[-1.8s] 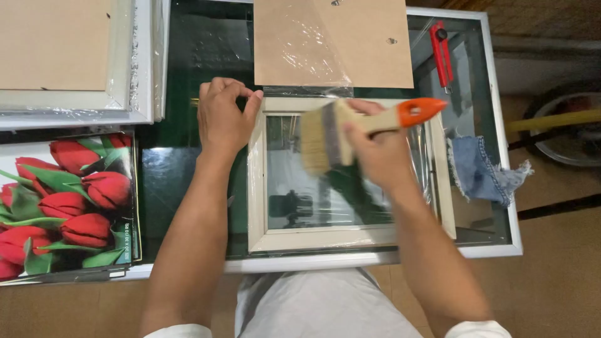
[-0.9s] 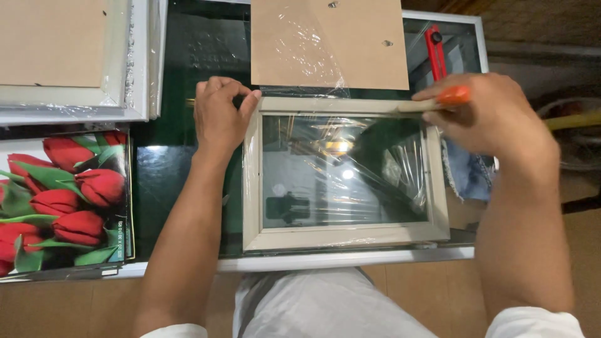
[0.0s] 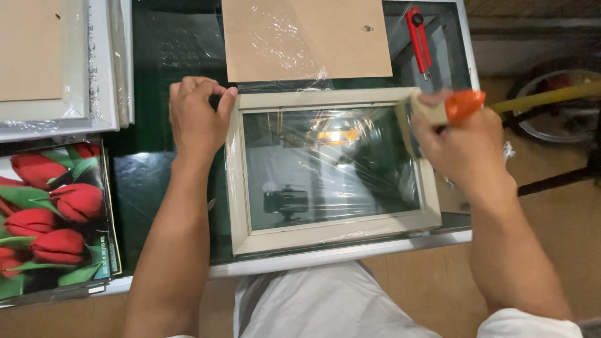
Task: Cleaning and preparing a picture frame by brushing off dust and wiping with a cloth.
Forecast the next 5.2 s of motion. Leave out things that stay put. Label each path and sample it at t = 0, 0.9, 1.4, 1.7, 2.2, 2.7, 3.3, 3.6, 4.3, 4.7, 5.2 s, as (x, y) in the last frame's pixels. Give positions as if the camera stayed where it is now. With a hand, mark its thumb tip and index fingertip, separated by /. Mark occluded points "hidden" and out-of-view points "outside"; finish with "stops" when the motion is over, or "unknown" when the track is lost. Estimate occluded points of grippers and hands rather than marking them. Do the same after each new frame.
wide paintbrush with orange-tipped handle: (432, 115) (316, 228) (413, 189) (363, 177) (293, 162) (409, 125) (495, 123) (403, 179) (369, 225) (331, 233) (300, 255)
right hand: (422, 121)/(423, 102) (299, 236)/(284, 208) (384, 187)/(396, 156) (349, 181)/(343, 154) (276, 169)/(277, 138) (385, 123)/(395, 96) (476, 115)/(487, 92) (403, 199)/(401, 168) (373, 238)/(346, 227) (340, 236)/(319, 240) (303, 267)/(284, 284)

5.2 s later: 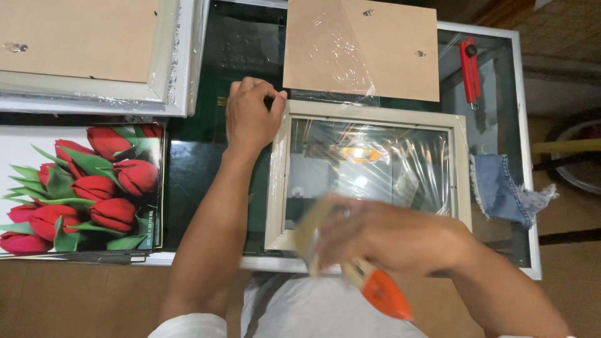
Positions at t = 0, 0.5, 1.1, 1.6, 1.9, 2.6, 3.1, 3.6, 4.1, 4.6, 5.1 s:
wide paintbrush with orange-tipped handle: (343, 255) (351, 133) (530, 141) (394, 174) (526, 189) (563, 234) (483, 142) (447, 119) (410, 99) (371, 110) (359, 100)
right hand: (345, 267)/(325, 280) (335, 127)/(337, 105) (514, 143)/(519, 129) (381, 172)/(377, 148) (512, 183)/(511, 166) (546, 224)/(566, 199) (481, 146)/(471, 134) (435, 132)/(439, 117) (404, 109)/(412, 94) (363, 124)/(364, 105) (350, 116)/(350, 95)

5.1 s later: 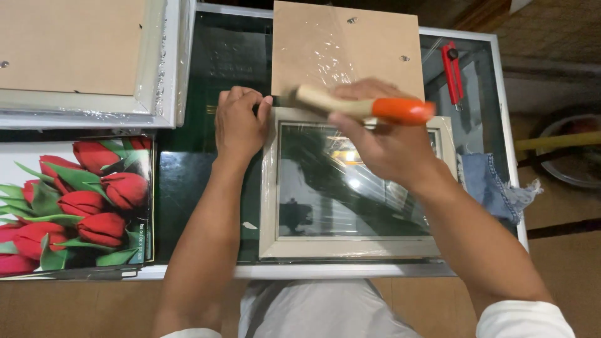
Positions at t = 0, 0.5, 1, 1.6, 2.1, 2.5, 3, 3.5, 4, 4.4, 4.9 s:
wide paintbrush with orange-tipped handle: (343, 106) (345, 134) (339, 184) (350, 218) (373, 177) (456, 141) (354, 199) (441, 142) (429, 160) (556, 133) (393, 157)
left hand: (269, 100)/(264, 109) (269, 102)/(265, 110) (273, 102)/(265, 111) (275, 105)/(265, 109) (278, 109)/(268, 106) (284, 113)/(268, 104) (284, 124)/(274, 98) (282, 121)/(270, 100) stops
right hand: (334, 122)/(333, 101) (335, 152)/(330, 141) (331, 203)/(325, 188) (354, 207)/(346, 193) (389, 157)/(392, 146) (447, 142)/(459, 122) (350, 211)/(347, 191) (417, 139)/(427, 125) (430, 159)/(426, 144) (547, 120)/(566, 111) (377, 154)/(384, 140)

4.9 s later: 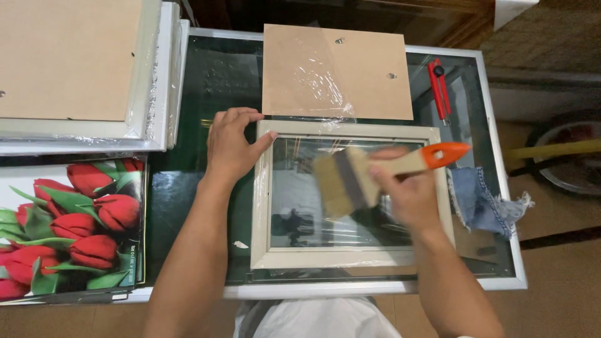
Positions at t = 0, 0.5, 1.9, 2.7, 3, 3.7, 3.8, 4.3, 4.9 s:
wide paintbrush with orange-tipped handle: (380, 172) (352, 187) (507, 159) (514, 163) (437, 170) (321, 183) (321, 177) (385, 175) (375, 126)
left hand: (269, 137)/(261, 120) (270, 137)/(261, 120) (266, 127)/(261, 119) (269, 128)/(262, 120) (282, 131)/(268, 105) (326, 201)/(332, 185) (336, 191)/(335, 173) (388, 200)/(387, 184) (376, 132)/(387, 118)
right hand: (365, 169)/(371, 156) (353, 203)/(355, 176) (521, 162)/(546, 153) (534, 159)/(540, 154) (442, 166)/(447, 159) (423, 134)/(422, 115) (420, 134)/(416, 122) (430, 127)/(414, 122) (433, 127)/(418, 123)

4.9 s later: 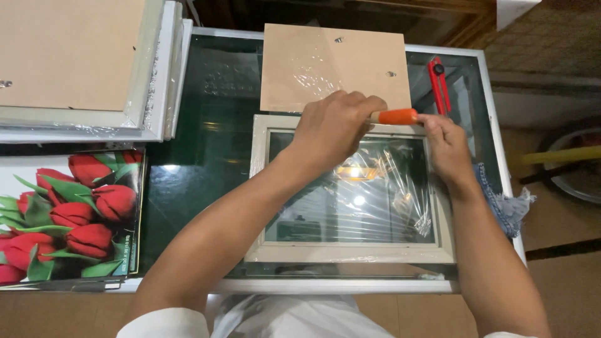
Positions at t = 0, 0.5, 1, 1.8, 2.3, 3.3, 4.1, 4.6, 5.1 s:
wide paintbrush with orange-tipped handle: (366, 119) (409, 150) (426, 196) (387, 141) (380, 182) (353, 155) (304, 136) (302, 163) (264, 117)
left hand: (368, 126)/(378, 111) (409, 166)/(398, 157) (425, 216)/(412, 199) (395, 160)/(379, 147) (377, 202)/(368, 186) (359, 180)/(349, 168) (306, 157)/(284, 154) (298, 176)/(286, 176) (269, 126)/(258, 99)
right hand: (430, 122)/(415, 119) (452, 112)/(426, 117) (458, 110)/(422, 113) (457, 110)/(420, 114) stops

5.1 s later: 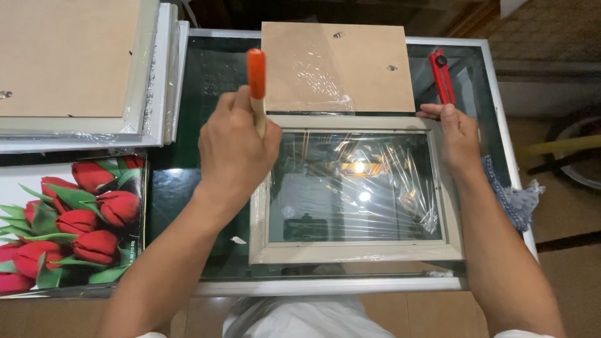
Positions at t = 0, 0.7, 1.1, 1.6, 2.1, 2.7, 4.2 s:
wide paintbrush with orange-tipped handle: (259, 115) (419, 134) (460, 130) (296, 136) (383, 155) (396, 144) (428, 152)
left hand: (264, 123)/(252, 97) (411, 143)/(409, 126) (462, 143)/(458, 122) (307, 138)/(316, 124) (391, 172)/(388, 158) (406, 148)/(414, 136) (438, 157)/(426, 141)
right hand: (452, 103)/(422, 106) (470, 104)/(431, 106) (480, 98)/(433, 89) (492, 107)/(436, 98) (492, 106)/(435, 96) (496, 104)/(436, 96) (487, 108)/(437, 105)

